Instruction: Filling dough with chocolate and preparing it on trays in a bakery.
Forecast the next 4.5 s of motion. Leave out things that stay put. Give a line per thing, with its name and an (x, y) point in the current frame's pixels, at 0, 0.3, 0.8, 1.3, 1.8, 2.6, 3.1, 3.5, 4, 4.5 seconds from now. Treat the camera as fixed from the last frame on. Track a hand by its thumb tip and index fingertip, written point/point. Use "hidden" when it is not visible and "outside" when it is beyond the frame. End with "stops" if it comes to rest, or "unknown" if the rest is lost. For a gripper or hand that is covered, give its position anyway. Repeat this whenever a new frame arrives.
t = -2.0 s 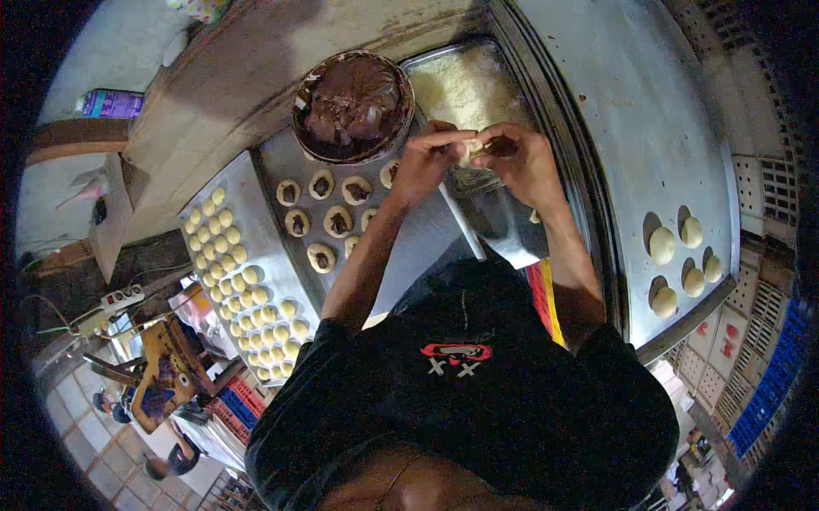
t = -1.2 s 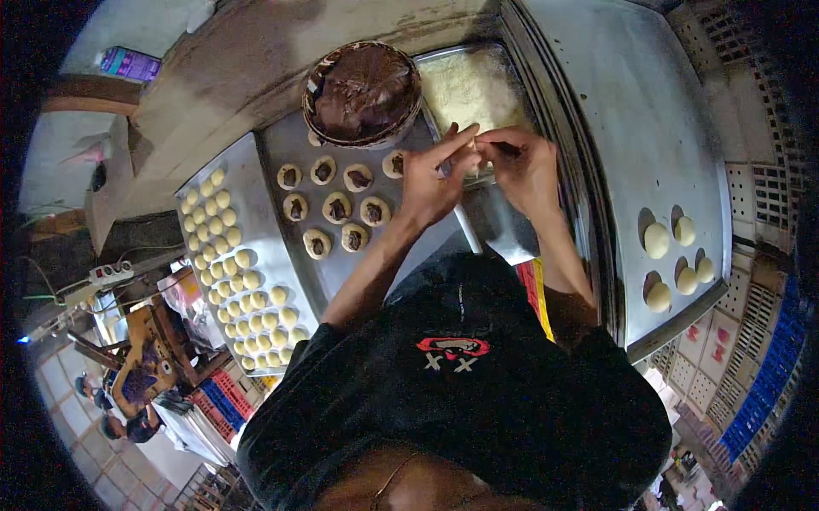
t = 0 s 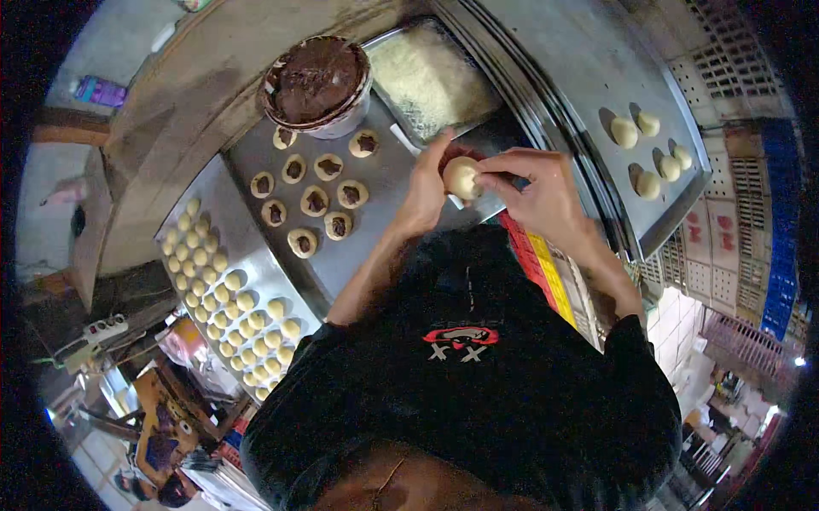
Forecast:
filled dough ball: (462, 176) (494, 187) (593, 152) (674, 120) (671, 119) stops
chocolate-filled dough piece: (338, 226) (338, 226) (338, 226) (338, 226) (338, 226) (345, 197) (415, 117) (416, 108) (403, 100) (416, 91)
left hand: (443, 127)/(475, 157) (495, 147)/(510, 169) (591, 120)/(613, 172) (535, 155)/(529, 135) (342, 255)/(323, 248) (331, 217)/(330, 181) (400, 114)/(413, 106) (408, 104)/(421, 103) (415, 104)/(410, 96) (421, 93)/(422, 88)
right hand: (489, 183)/(482, 167) (524, 201)/(515, 188) (626, 143)/(607, 129) (668, 117)/(676, 107) (633, 120)/(641, 105) (451, 106)/(449, 88) (456, 110)/(454, 96) (433, 90)/(434, 86) (443, 86)/(438, 79) (432, 102)/(432, 92)

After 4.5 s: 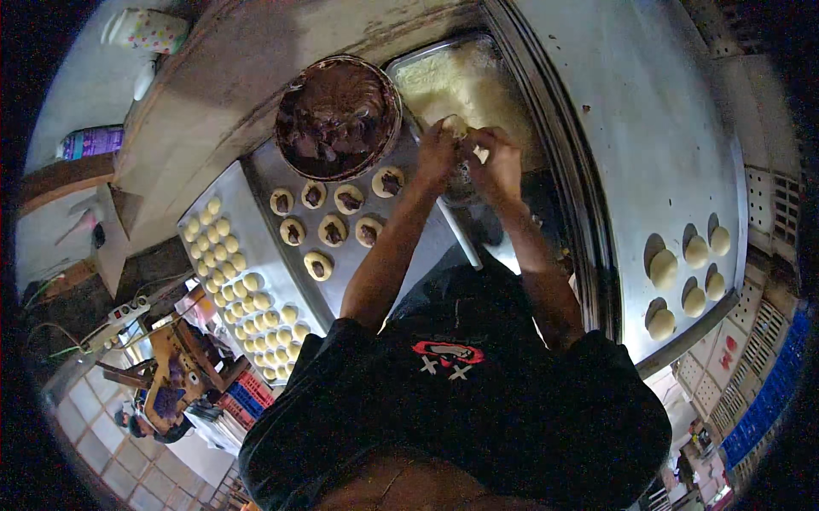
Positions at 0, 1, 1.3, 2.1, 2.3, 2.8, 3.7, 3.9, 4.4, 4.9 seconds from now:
chocolate-filled dough piece: (454, 130) (468, 150) (456, 152) (462, 175) (459, 189) (436, 245) (448, 312) (470, 324) (617, 275) (656, 199)
left hand: (459, 136)/(463, 125) (470, 163)/(470, 132) (454, 160)/(454, 138) (460, 175)/(467, 147) (456, 188)/(444, 148) (414, 212)/(446, 217) (439, 278)/(468, 282) (472, 286)/(507, 299) (586, 322)/(598, 282) (394, 249)/(385, 226)
right hand: (470, 149)/(472, 137) (479, 156)/(484, 142) (470, 165)/(470, 157) (476, 173)/(478, 160) (469, 192)/(463, 181) (440, 271)/(437, 264) (464, 333)/(457, 328) (502, 332)/(494, 325) (607, 293)/(637, 258) (672, 184)/(676, 170)

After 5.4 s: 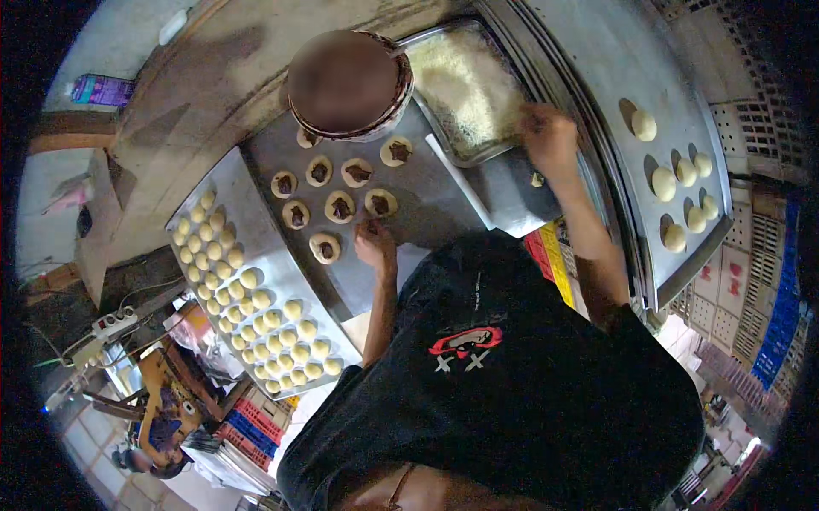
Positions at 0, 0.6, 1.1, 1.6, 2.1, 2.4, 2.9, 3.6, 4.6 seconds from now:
chocolate-filled dough piece: (380, 203) (406, 193) (459, 110) (457, 94) (462, 98) (478, 94) (475, 96) (474, 134) (489, 163)
left hand: (375, 220)/(364, 208) (392, 218)/(376, 181) (444, 116)/(452, 100) (463, 100)/(461, 93) (462, 98)/(468, 93) (473, 98)/(471, 91) (461, 94)/(460, 85) (470, 142)/(474, 116) (483, 166)/(478, 131)
right hand: (534, 125)/(532, 108) (487, 102)/(488, 94) (489, 93)/(495, 89) (475, 103)/(476, 86) (474, 107)/(478, 92) (489, 108)/(492, 85) (495, 109)/(497, 94) (493, 136)/(488, 126) (501, 173)/(497, 162)

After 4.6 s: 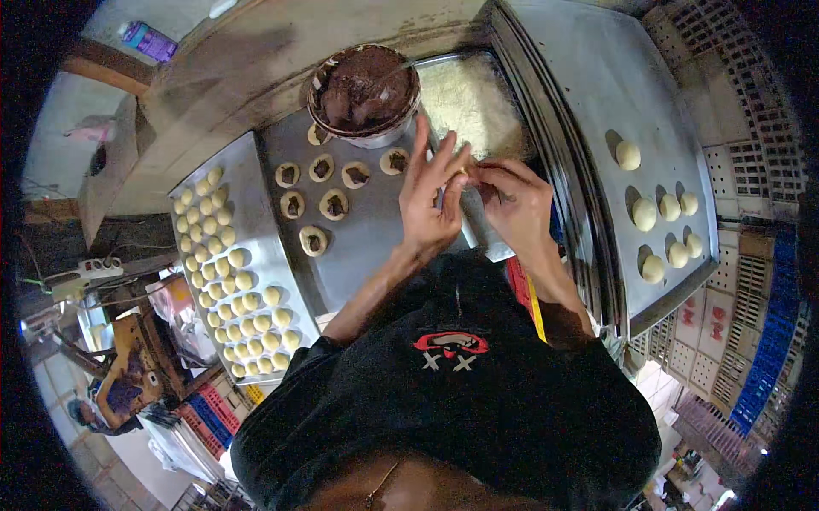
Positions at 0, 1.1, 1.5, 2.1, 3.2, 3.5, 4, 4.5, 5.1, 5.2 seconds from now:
chocolate-filled dough piece: (467, 171) (423, 248) (499, 220) (621, 104) (603, 104) stops
chocolate-filled dough piece: (314, 241) (314, 241) (314, 241) (314, 241) (309, 232) (361, 193) (452, 143) (430, 146) (440, 151) (449, 150)
left hand: (459, 171)/(457, 138) (421, 208)/(445, 222) (486, 179)/(522, 211) (490, 199)/(479, 172) (303, 247)/(287, 233) (345, 217)/(356, 172) (424, 126)/(451, 115) (411, 133)/(443, 122) (427, 140)/(446, 137) (446, 140)/(457, 137)
right hand: (475, 180)/(473, 168) (443, 252)/(437, 243) (525, 205)/(516, 201) (607, 111)/(614, 94) (482, 132)/(481, 124) (480, 139)/(481, 128) (468, 163)/(467, 148) (474, 157)/(473, 147) (469, 134)/(473, 125) (465, 129)/(468, 122)

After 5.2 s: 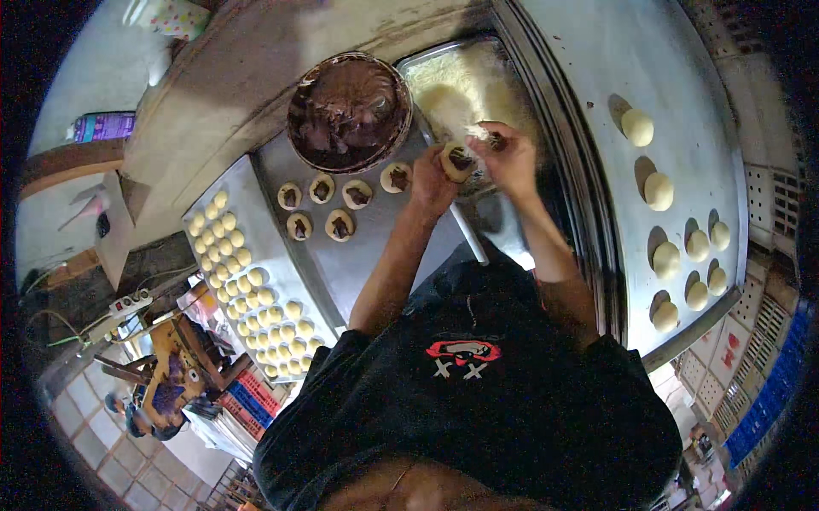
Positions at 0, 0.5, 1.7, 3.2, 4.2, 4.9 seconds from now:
chocolate-filled dough piece: (458, 160) (460, 137) (473, 133) (458, 194) (461, 271) (496, 288)
left hand: (453, 152)/(466, 146) (465, 140)/(462, 127) (466, 132)/(466, 114) (454, 196)/(459, 178) (464, 223)/(479, 250) (495, 241)/(516, 257)
right hand: (474, 142)/(478, 131) (489, 137)/(483, 124) (493, 156)/(500, 132) (472, 201)/(470, 191) (473, 296)/(463, 288) (513, 317)/(505, 316)

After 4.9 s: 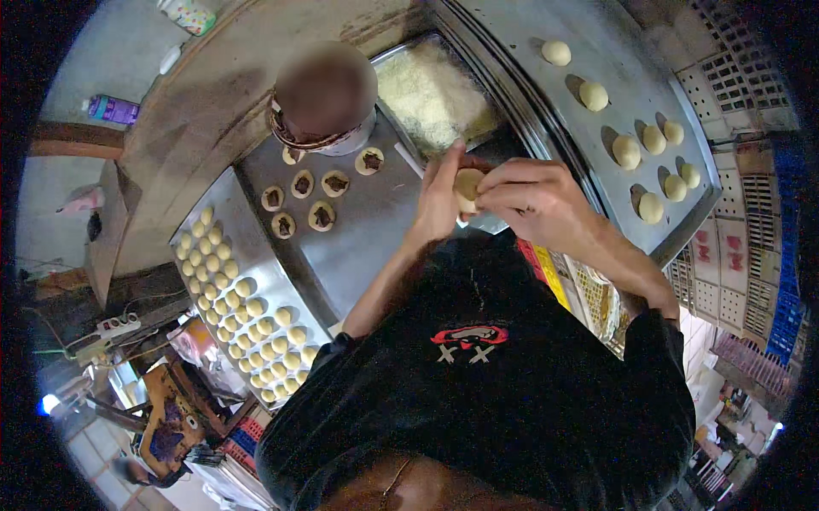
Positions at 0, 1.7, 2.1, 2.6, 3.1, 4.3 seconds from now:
chocolate-filled dough piece: (468, 190) (622, 94) (624, 89) (624, 89) (624, 89) (615, 86)
left hand: (455, 144)/(481, 169) (443, 173)/(439, 157) (340, 248)/(322, 242) (337, 236)/(330, 236) (344, 246)/(338, 241) (367, 239)/(365, 237)
right hand: (491, 205)/(481, 197) (616, 96)/(624, 81) (628, 65)/(630, 53) (472, 130)/(470, 115) (593, 98)/(593, 90) (600, 91)/(603, 67)

